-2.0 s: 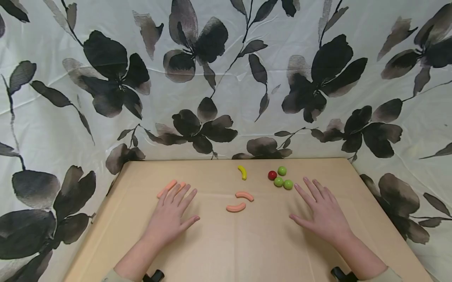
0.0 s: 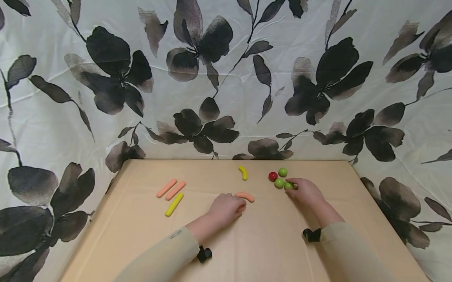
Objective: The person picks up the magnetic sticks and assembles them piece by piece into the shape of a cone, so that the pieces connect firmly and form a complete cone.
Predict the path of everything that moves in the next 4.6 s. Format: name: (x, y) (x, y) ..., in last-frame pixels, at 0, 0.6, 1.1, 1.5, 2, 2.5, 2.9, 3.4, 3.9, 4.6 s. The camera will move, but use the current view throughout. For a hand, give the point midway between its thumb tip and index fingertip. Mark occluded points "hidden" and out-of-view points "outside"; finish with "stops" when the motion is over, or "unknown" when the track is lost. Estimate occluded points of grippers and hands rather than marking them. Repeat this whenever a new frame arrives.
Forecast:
curved pink magnetic stick: (241, 208) (237, 207) (231, 200) (230, 206) (230, 213) (231, 216) (226, 220) (220, 222) stops
green magnetic ball: (289, 185) (290, 188) (283, 194) (263, 200) (248, 204) (243, 206) (236, 208) (229, 207) stops
left hand: (238, 212) (234, 209) (234, 202) (234, 203) (234, 206) (233, 210) (229, 214) (223, 215) stops
right hand: (286, 186) (288, 189) (280, 196) (261, 202) (245, 206) (239, 206) (233, 210) (226, 210) (236, 199) (244, 193)

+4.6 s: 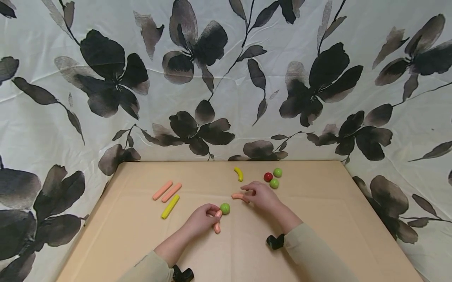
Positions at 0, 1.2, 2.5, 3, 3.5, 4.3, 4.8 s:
curved pink magnetic stick: (217, 222) (217, 221) (217, 222) (216, 223) (221, 229) (225, 229) (225, 228)
curved pink magnetic stick: (241, 196) (238, 198) (239, 203) (238, 202) (224, 200) stops
left hand: (219, 216) (219, 215) (224, 206) (228, 207) (221, 208) (217, 204) (221, 197)
right hand: (240, 195) (233, 199) (243, 208) (242, 206) (229, 199) (226, 194) (246, 187)

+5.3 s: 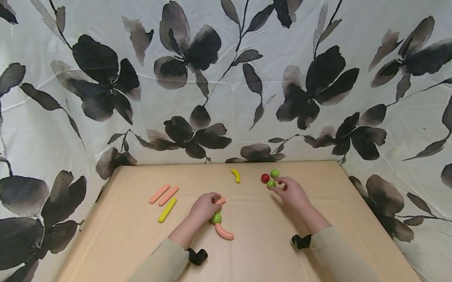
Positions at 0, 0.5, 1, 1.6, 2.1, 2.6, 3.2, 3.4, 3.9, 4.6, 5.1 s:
curved pink magnetic stick: (222, 233) (221, 235) (220, 235) (217, 238) (218, 239) (217, 239) (218, 238) (218, 238) (220, 238) (233, 238) (235, 239)
curved pink magnetic stick: (220, 202) (221, 203) (221, 203) (219, 205) (218, 206) (218, 206) (219, 205) (218, 207) (218, 207) (214, 215) (213, 216)
green magnetic ball: (216, 218) (216, 218) (215, 219) (213, 221) (212, 222) (212, 222) (213, 222) (213, 222) (213, 222) (219, 229) (221, 231)
green magnetic ball: (271, 184) (271, 184) (271, 185) (264, 192) (242, 200) (230, 203) (230, 202) (230, 202) (229, 202) (220, 203) (219, 205)
left hand: (219, 202) (220, 203) (220, 205) (218, 206) (217, 206) (217, 206) (218, 205) (217, 204) (217, 207) (214, 214) (213, 216)
right hand: (272, 185) (270, 185) (270, 186) (263, 193) (239, 201) (227, 203) (227, 203) (229, 203) (231, 204) (222, 203) (221, 204)

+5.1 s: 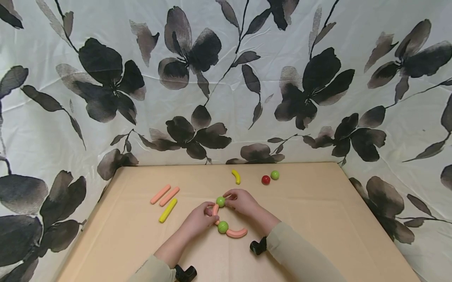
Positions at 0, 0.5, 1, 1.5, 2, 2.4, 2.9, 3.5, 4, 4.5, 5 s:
curved pink magnetic stick: (237, 234) (237, 234) (236, 234) (237, 233) (237, 234) (236, 235) (236, 234) (236, 234) (237, 234) (239, 231) (248, 226)
curved pink magnetic stick: (215, 213) (215, 213) (214, 212) (215, 212) (215, 213) (214, 213) (214, 213) (214, 213) (215, 216) (216, 215) (221, 222)
curved yellow magnetic stick: (237, 176) (237, 176) (236, 174) (235, 176) (233, 182) (230, 192) (230, 193) (231, 194) (231, 194) (230, 192) (222, 196)
green magnetic ball: (223, 227) (223, 227) (222, 227) (222, 226) (222, 227) (222, 227) (222, 227) (222, 227) (223, 226) (225, 225) (235, 228)
left hand: (215, 213) (215, 213) (216, 213) (216, 214) (215, 214) (216, 215) (215, 214) (214, 210) (222, 197) (224, 197) (221, 201)
right hand: (222, 201) (234, 186) (235, 176) (235, 178) (232, 184) (228, 193) (227, 195) (230, 195) (238, 198) (237, 194) (227, 193)

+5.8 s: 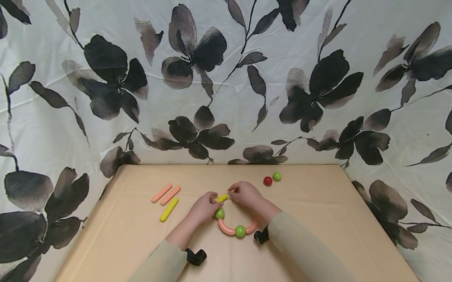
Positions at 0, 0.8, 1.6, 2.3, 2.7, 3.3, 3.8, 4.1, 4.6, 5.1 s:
green magnetic ball: (277, 176) (277, 176) (277, 177) (280, 178) (282, 175) (259, 181) (239, 197) (236, 196) stops
right hand: (227, 194) (277, 177) (276, 176) (277, 178) (281, 176) (258, 184) (237, 199) stops

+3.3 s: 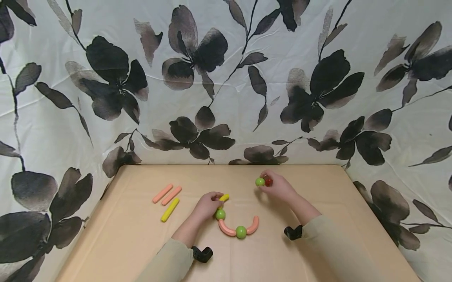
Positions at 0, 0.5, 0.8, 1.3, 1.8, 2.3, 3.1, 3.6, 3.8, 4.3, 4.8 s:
curved pink magnetic stick: (254, 227) (254, 228) (254, 227) (254, 229) (254, 229) (252, 236) (251, 239) (250, 226) (250, 220) stops
green magnetic ball: (241, 232) (241, 233) (240, 232) (241, 234) (241, 235) (239, 239) (238, 242) (242, 236) (243, 230) stops
green magnetic ball: (260, 182) (239, 197) (236, 196) (235, 196) (235, 197) (234, 201) (233, 203) (235, 203) stops
right hand: (259, 184) (237, 199) (234, 199) (233, 199) (235, 198) (245, 216) (246, 243) (247, 231) (248, 225) (249, 220) (249, 217)

